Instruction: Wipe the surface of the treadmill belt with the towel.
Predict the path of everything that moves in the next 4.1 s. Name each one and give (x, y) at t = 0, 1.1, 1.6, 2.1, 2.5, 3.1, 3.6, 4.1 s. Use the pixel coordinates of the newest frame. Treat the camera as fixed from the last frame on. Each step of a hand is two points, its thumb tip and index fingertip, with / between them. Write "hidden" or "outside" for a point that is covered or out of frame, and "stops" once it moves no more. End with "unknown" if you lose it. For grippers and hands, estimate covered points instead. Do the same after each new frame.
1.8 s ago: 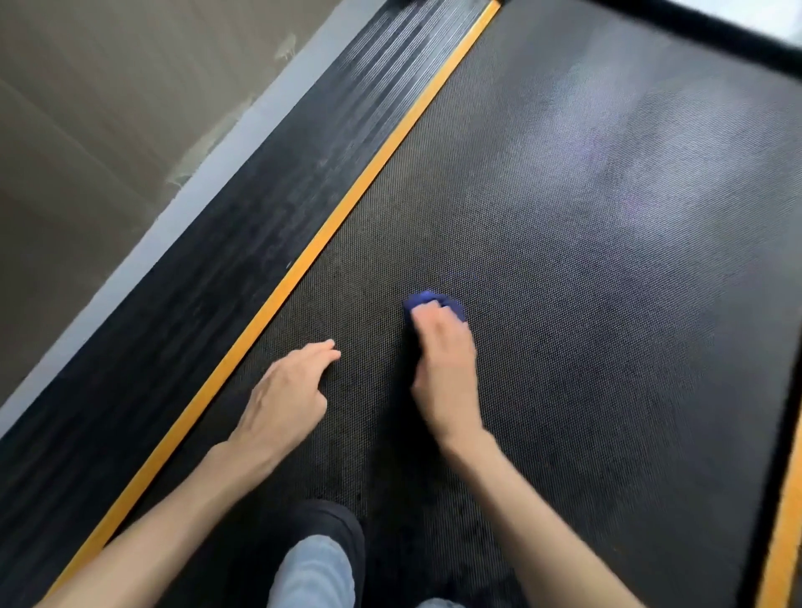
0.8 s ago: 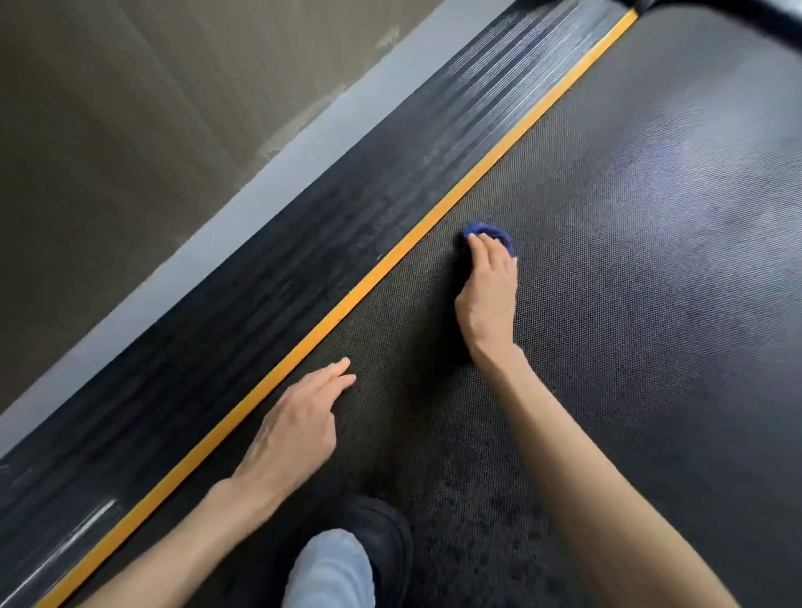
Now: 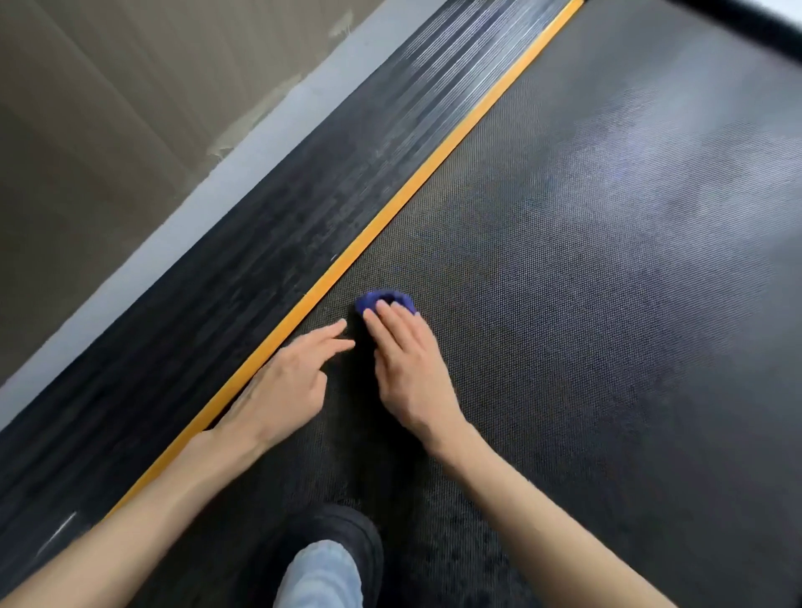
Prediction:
blue towel: (386, 302) (739, 459) (650, 426) (738, 518) (694, 451) (696, 452) (582, 458) (395, 492)
left hand: (313, 363)/(355, 336) (414, 375)/(456, 351) (454, 378)/(499, 354) (533, 449)/(579, 392) (535, 432)/(587, 391) (479, 432)/(536, 386) (469, 406)/(527, 377) (365, 435)/(401, 393)
right hand: (384, 351)/(376, 312) (717, 501)/(734, 462) (607, 478)/(634, 423) (684, 594)/(729, 505) (663, 501)/(681, 450) (677, 500)/(692, 453) (577, 523)/(577, 469) (383, 556)/(374, 497)

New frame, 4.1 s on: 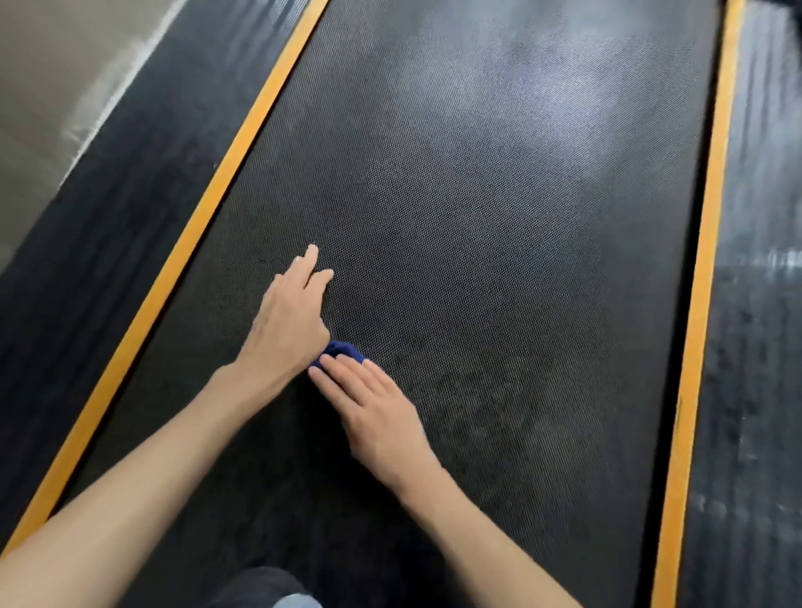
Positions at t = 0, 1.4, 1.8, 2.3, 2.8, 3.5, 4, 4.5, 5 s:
blue towel: (341, 353) (512, 306) (372, 301) (293, 198) (334, 332) (352, 316) (409, 413) (360, 363) (284, 255)
left hand: (299, 315)/(322, 272) (285, 338)/(298, 294) (382, 344)/(375, 304) (264, 225)/(274, 189) (305, 356)/(328, 335) (323, 338)/(342, 314) (385, 441)/(405, 423) (358, 397)/(363, 370) (256, 288)/(288, 254)
right hand: (346, 407)/(324, 365) (494, 342)/(515, 307) (456, 300)/(475, 267) (436, 319)/(465, 279) stops

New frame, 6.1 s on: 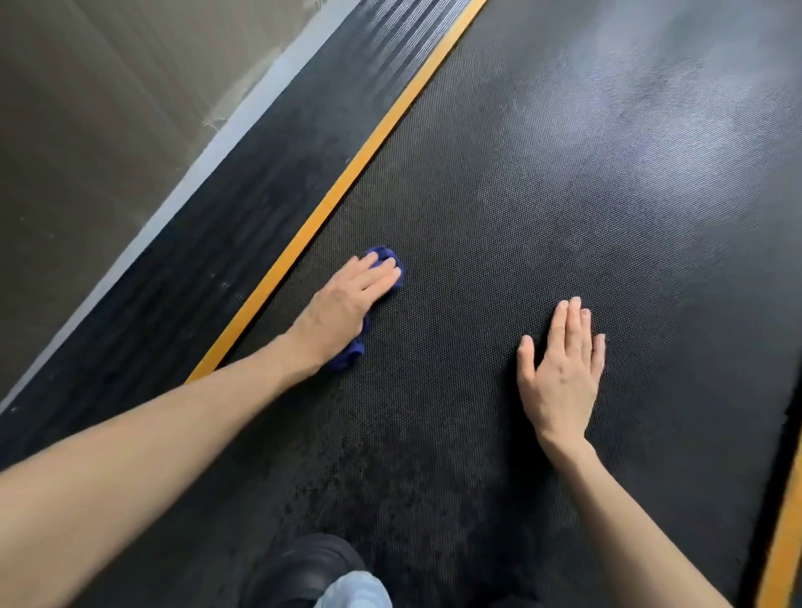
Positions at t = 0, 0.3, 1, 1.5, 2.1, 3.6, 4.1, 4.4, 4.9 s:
blue towel: (385, 268) (429, 392) (390, 292) (388, 301) (315, 294) (356, 297) (420, 402) (363, 257) (380, 286)
left hand: (353, 297)/(387, 266) (401, 427)/(439, 414) (367, 332)/(399, 291) (368, 336)/(397, 306) (295, 334)/(318, 287) (329, 327)/(364, 297) (391, 426)/(428, 414) (346, 268)/(368, 238) (354, 312)/(387, 280)
right hand: (532, 336)/(571, 303) (531, 337)/(569, 305) (529, 334)/(567, 299) (452, 329)/(467, 291) (454, 328)/(470, 290) (455, 331)/(469, 292) (464, 332)/(470, 294) stops

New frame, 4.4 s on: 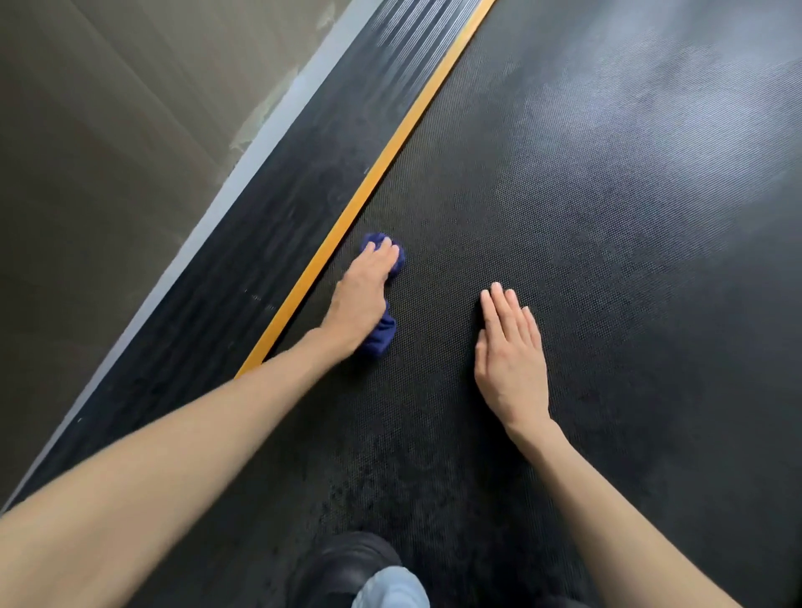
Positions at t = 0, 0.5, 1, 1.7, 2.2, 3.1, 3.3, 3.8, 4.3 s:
blue towel: (385, 263) (403, 290) (426, 403) (507, 293) (577, 272) (522, 319) (462, 395) (465, 251) (565, 189)
left hand: (369, 275)/(388, 244) (379, 317)/(409, 283) (422, 365)/(437, 344) (334, 380)/(361, 362) (351, 384)/(366, 364) (405, 386)/(436, 350) (404, 387)/(432, 351) (422, 399)/(436, 352) (425, 393)/(437, 351)
right hand: (486, 330)/(490, 292) (489, 334)/(490, 294) (462, 338)/(484, 305) (500, 342)/(493, 299) (561, 310)/(561, 282) (508, 367)/(504, 330) (473, 444)/(453, 415) (462, 288)/(446, 269) (546, 212)/(537, 202)

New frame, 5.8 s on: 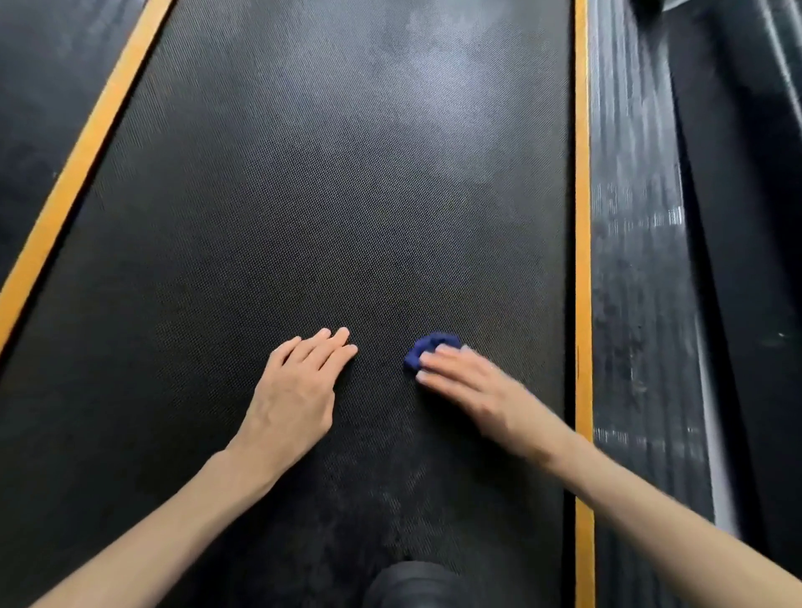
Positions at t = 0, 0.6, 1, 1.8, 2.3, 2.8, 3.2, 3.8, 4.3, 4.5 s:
blue towel: (432, 350) (505, 382) (524, 252) (485, 247) (453, 414) (529, 242) (522, 445) (532, 293) (530, 409) (537, 303)
left hand: (314, 401)/(345, 354) (324, 382)/(343, 353) (321, 387)/(341, 354) (315, 390)/(343, 355) (313, 402)/(347, 354) (314, 403)/(345, 355) (313, 404)/(346, 354) (310, 405)/(345, 355) (316, 387)/(343, 350) (312, 390)/(342, 351)
right hand: (452, 390)/(424, 371) (505, 461)/(485, 390) (516, 292)/(508, 252) (492, 278)/(478, 243) (467, 463)/(436, 415) (522, 265)/(516, 239) (510, 497)/(500, 447) (525, 325)/(520, 297) (518, 448)/(512, 406) (526, 332)/(518, 306)

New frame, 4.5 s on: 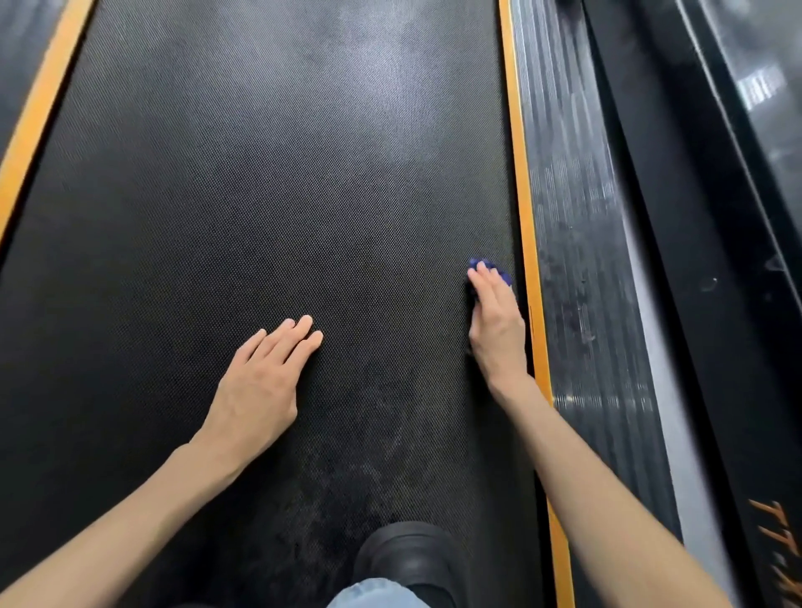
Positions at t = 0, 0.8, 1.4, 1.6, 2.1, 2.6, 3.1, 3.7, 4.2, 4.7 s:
blue towel: (489, 271) (433, 282) (333, 306) (145, 406) (91, 357) (56, 302) outside (77, 406) (78, 405) outside
left hand: (282, 376)/(309, 338) (238, 388)/(275, 339) (121, 429)/(149, 366) (73, 433)/(101, 367) outside/(26, 470) outside outside outside outside outside
right hand: (482, 299)/(472, 276) (436, 314)/(421, 294) (343, 360)/(318, 315) (173, 467)/(127, 439) (138, 417)/(71, 386) (93, 351)/(42, 313) (37, 558)/outside (160, 426)/(84, 393) (126, 442)/(90, 402) outside

